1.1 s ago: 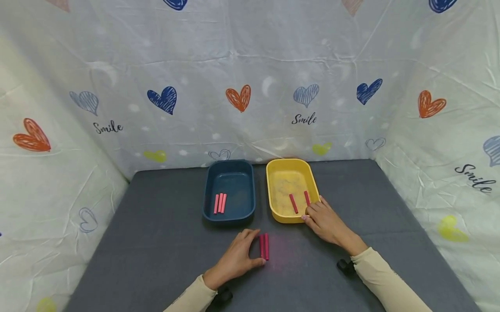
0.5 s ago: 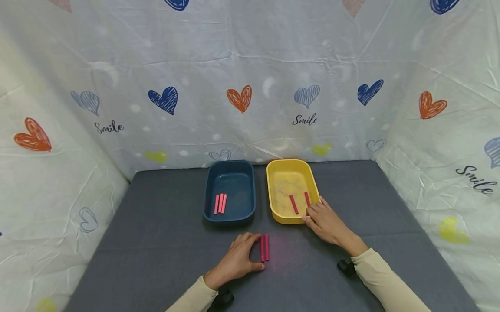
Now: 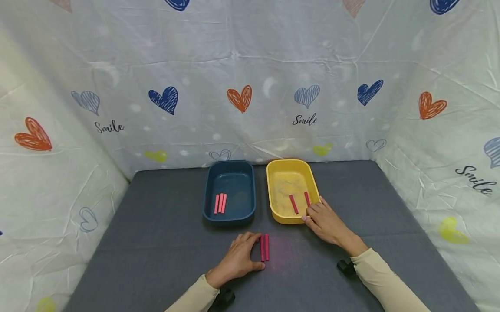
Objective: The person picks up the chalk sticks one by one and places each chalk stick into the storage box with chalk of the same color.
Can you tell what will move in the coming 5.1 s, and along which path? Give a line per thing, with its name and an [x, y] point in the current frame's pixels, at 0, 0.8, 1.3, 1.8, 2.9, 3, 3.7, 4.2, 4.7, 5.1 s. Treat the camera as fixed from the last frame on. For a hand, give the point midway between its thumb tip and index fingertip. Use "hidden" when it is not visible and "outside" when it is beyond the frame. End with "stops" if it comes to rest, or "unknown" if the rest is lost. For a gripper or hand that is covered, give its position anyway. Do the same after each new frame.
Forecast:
dark pink chalk stick: [263, 249] [262, 248] [263, 244] [263, 227] [272, 204] [274, 202] [287, 192] [291, 190] [294, 192] [296, 196]
left hand: [249, 248] [249, 247] [250, 242] [249, 226] [258, 203] [260, 201] [272, 192] [277, 189] [280, 191] [281, 194]

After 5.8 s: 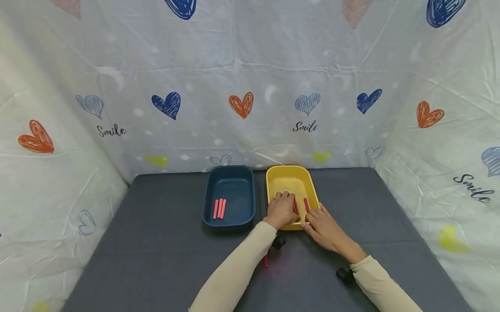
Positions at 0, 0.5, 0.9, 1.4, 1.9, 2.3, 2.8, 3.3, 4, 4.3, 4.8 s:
left hand: [281, 206] [282, 201] [276, 199] [273, 203] [270, 211] [262, 222] [256, 231] [252, 240] [251, 248] stops

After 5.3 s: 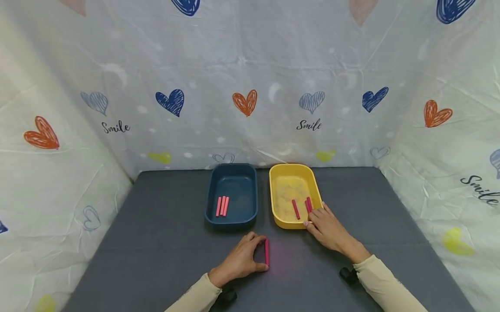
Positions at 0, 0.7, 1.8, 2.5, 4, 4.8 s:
dark pink chalk stick: [267, 252] [267, 243] [278, 209] [285, 194] [298, 194] [300, 203]
left hand: [253, 250] [253, 241] [263, 207] [270, 194] [282, 193] [284, 200]

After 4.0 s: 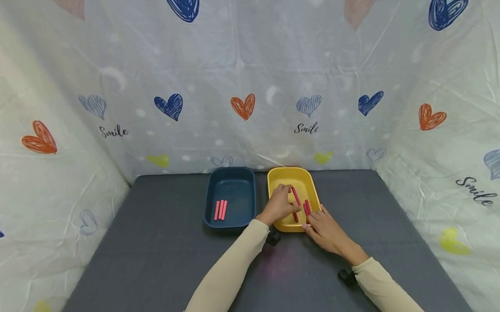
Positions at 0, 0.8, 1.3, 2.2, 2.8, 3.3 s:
dark pink chalk stick: [296, 197] [298, 205] [297, 209] [302, 210] stops
left hand: [281, 195] [283, 203] [281, 208] [280, 199] [272, 205] [259, 211]

